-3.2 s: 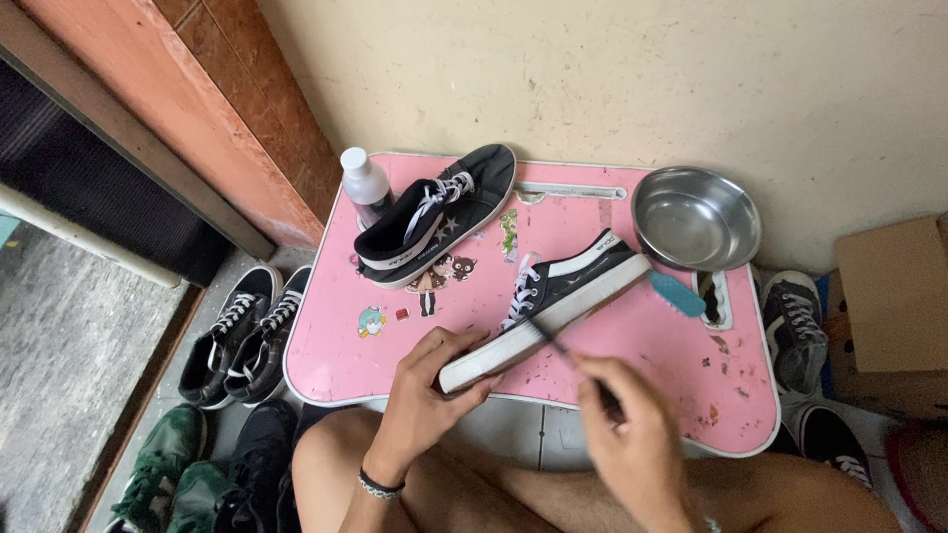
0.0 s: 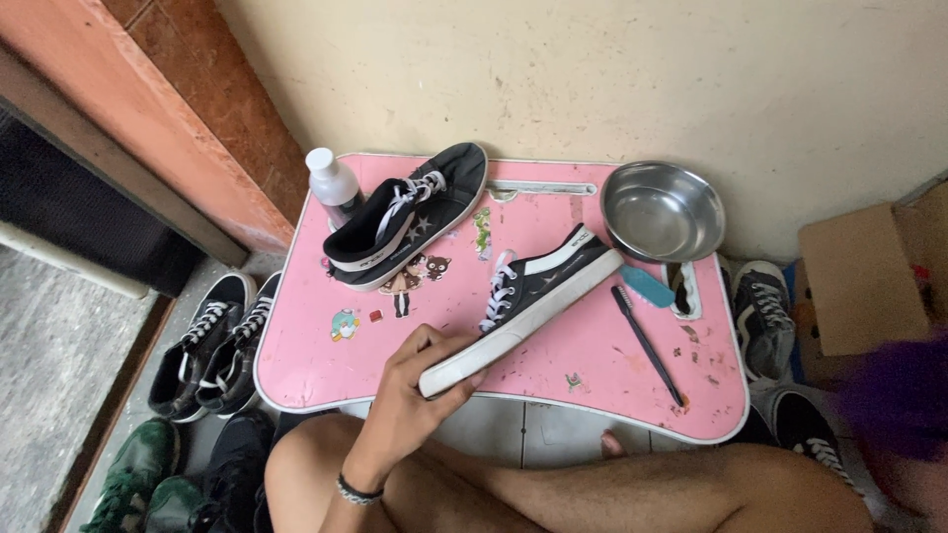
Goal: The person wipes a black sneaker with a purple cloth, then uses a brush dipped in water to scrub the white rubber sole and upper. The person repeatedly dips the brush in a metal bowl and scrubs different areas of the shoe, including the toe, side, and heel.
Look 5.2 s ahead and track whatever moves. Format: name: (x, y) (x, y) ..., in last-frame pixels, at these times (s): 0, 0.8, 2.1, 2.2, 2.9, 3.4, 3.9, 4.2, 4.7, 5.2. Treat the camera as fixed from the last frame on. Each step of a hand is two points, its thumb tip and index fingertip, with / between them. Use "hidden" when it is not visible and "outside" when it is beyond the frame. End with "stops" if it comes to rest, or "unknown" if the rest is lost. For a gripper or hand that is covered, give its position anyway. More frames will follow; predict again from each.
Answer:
black sneaker with white stars: (526, 308) (520, 308) (536, 299) (529, 304) (505, 317) (487, 321) (506, 312) (510, 306) (483, 307) (496, 337)
purple cloth: (898, 397) (557, 332) (516, 348) (503, 360) (551, 370) (552, 444) (568, 392) (559, 394) (553, 388) (561, 361)
left hand: (479, 375)/(482, 337) (470, 390)/(469, 398) (482, 389)/(490, 353) (479, 393)/(484, 347) (446, 417)/(495, 363) (426, 430)/(441, 330) (533, 335)/(474, 270) (512, 307)/(505, 270) (479, 267)/(466, 304) (481, 294)/(494, 297)
right hand: (842, 378)/(844, 346) (591, 283)/(576, 253) (500, 387)/(479, 359) (510, 389)/(484, 360) (569, 310)/(553, 273) (560, 380)/(550, 369) (608, 337)/(637, 327) (589, 340)/(623, 339) (566, 371)/(583, 334) (601, 336)/(620, 298)

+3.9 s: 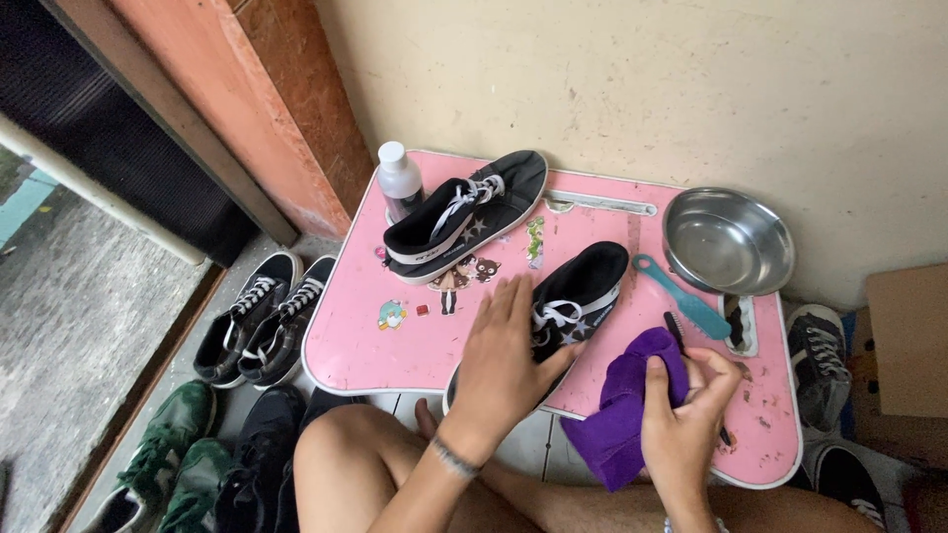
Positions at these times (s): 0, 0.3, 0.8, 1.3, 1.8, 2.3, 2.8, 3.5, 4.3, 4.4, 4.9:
black sneaker with white stars: (555, 323) (559, 317) (533, 315) (540, 346) (536, 357) (514, 347) (529, 288) (648, 310) (568, 319) (556, 321) (533, 360)
black toothbrush: (678, 338) (678, 338) (678, 338) (678, 338) (678, 338) (710, 351) (727, 357) (787, 328) (754, 289) (763, 273) (729, 238)
purple cloth: (625, 410) (618, 410) (610, 408) (626, 386) (504, 392) (633, 360) (640, 369) stops
left hand: (580, 349)/(527, 277) (562, 318)/(559, 280) (534, 275)/(516, 310) (531, 301)/(542, 306) (495, 321)/(505, 330) (506, 297)/(519, 316) (511, 273)/(516, 297) (606, 325)/(609, 252) (571, 329)/(586, 310) (554, 326)/(565, 320) (534, 379)/(511, 404)
right hand: (657, 362)/(689, 356) (636, 363)/(672, 366) (608, 390)/(630, 355) (652, 359)/(676, 324) (546, 415)/(515, 377) (684, 335)/(682, 307) (734, 392)/(741, 376) (628, 367)/(719, 275) (734, 320)/(704, 283) (752, 302)/(748, 273) (737, 253)/(738, 239)

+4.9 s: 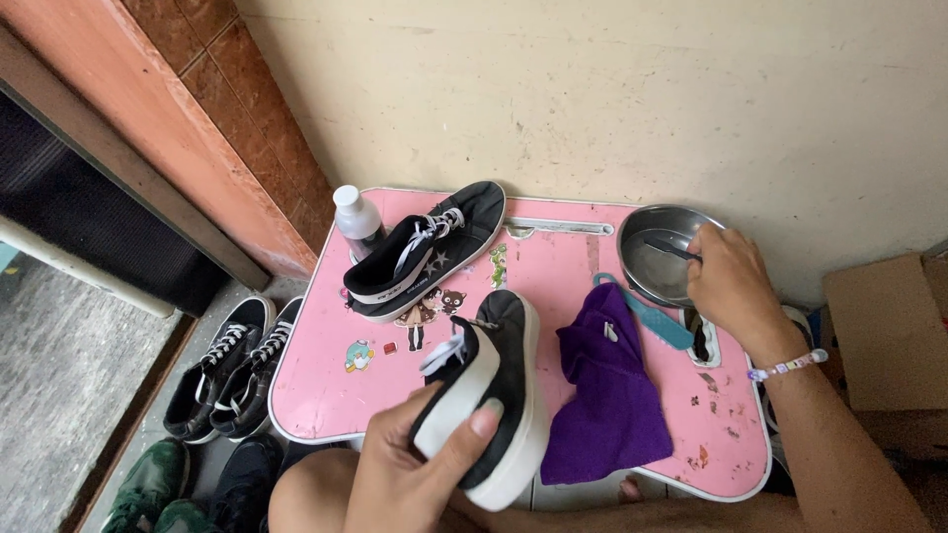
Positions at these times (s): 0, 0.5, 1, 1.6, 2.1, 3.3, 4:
black sneaker with white stars: (489, 397) (486, 354) (490, 336) (488, 345) (481, 347) (494, 392) (508, 380)
black toothbrush: (681, 253) (687, 257) (724, 312) (718, 318) (707, 324) (711, 320) (710, 312)
left hand: (490, 417)/(470, 444) (500, 437)/(495, 412) (509, 395)/(483, 385) (478, 404)/(478, 400) (454, 317)/(412, 372) (513, 344)/(521, 343) (510, 331)/(519, 324)
right hand: (695, 265)/(694, 252) (702, 270)/(697, 254) (733, 332)/(733, 309) (722, 333)/(727, 316) (710, 336)/(713, 320) (713, 332)/(719, 317) (717, 327)/(720, 331)

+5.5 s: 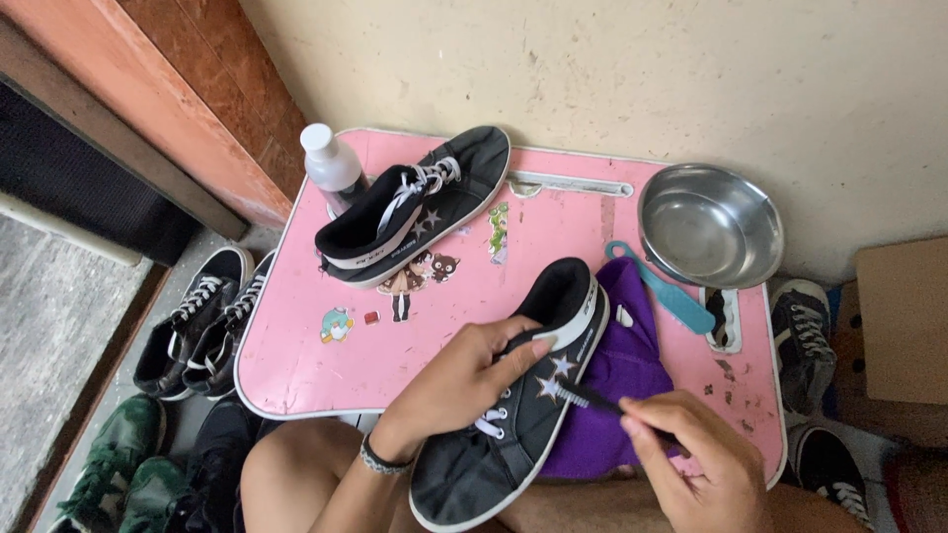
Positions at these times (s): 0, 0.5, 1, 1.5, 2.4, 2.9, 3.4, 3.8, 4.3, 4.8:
black toothbrush: (610, 407) (597, 422) (590, 421) (602, 398) (600, 386) (601, 368) (588, 386) (593, 377) (590, 393) (583, 406)
right hand: (631, 414)/(626, 405) (618, 434)/(613, 419) (612, 430)/(607, 411) (617, 415)/(612, 400) (620, 397)/(614, 384) (607, 401)/(601, 393) (596, 411)/(594, 407) (601, 407)/(595, 399) (597, 419)/(591, 405) (602, 421)/(596, 404)

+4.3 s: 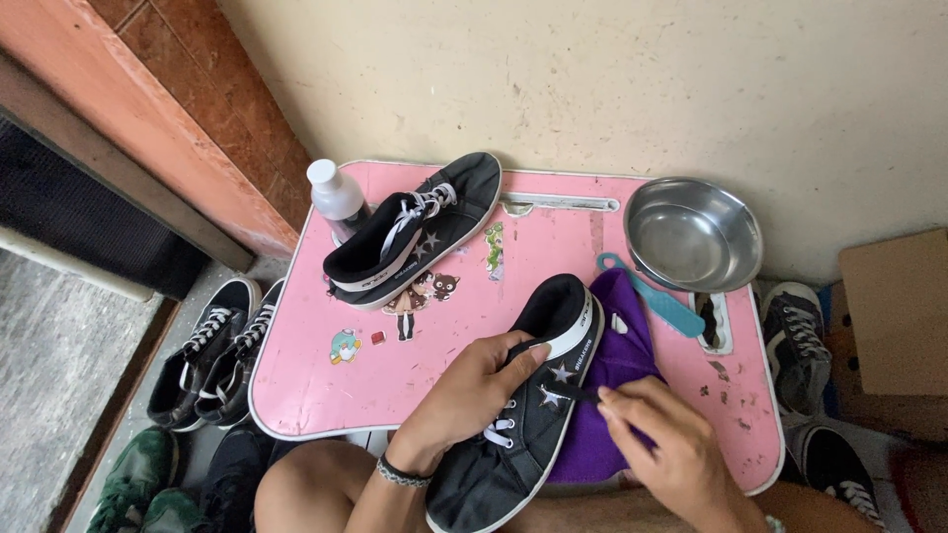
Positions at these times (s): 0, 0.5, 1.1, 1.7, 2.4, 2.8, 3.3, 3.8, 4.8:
black toothbrush: (591, 397) (586, 410) (599, 398) (607, 400) (589, 421) (585, 409) (610, 415) (615, 411) (603, 353)
left hand: (549, 351)/(537, 377) (550, 351)/(537, 377) (548, 350)/(539, 375) (553, 353)/(543, 379) (551, 352)/(541, 378) (552, 351)/(540, 378) (551, 352)/(538, 380) (554, 355)/(544, 381) (557, 360)/(559, 381)
right hand: (600, 422)/(592, 409) (604, 423)/(597, 407) (612, 417)/(604, 407) (615, 420)/(609, 400) (599, 427)/(598, 412) (596, 423)/(592, 407) (620, 430)/(616, 413) (623, 424)/(617, 410) (609, 340)/(622, 357)

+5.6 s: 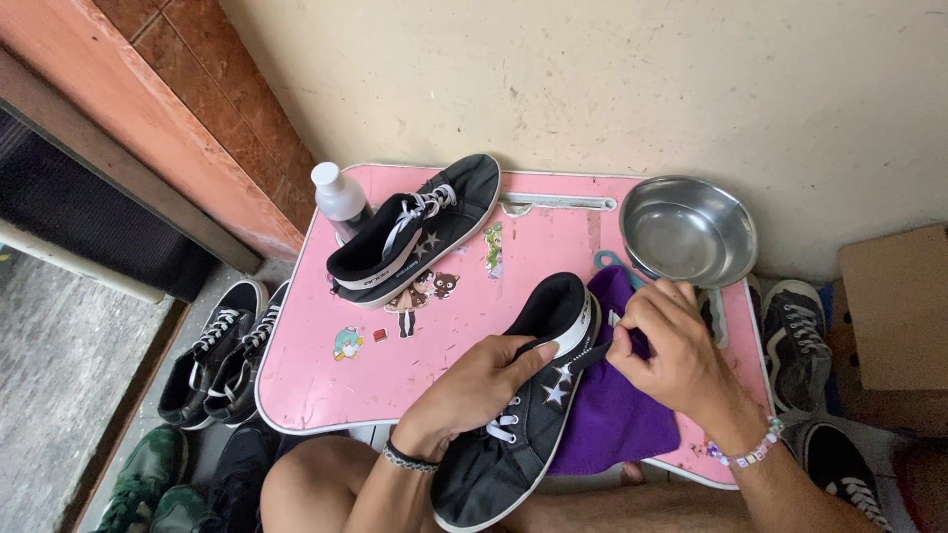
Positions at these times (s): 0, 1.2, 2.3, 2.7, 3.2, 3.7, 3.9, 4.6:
black toothbrush: (597, 352) (596, 359) (590, 360) (715, 270) (702, 230) (738, 285) (739, 288) (740, 295)
right hand: (616, 334)/(627, 345) (615, 343)/(624, 347) (605, 347)/(618, 350) (726, 276)/(740, 273) (720, 242)/(720, 234) (755, 306)/(757, 296) (752, 307)/(754, 299) (746, 314)/(750, 304)

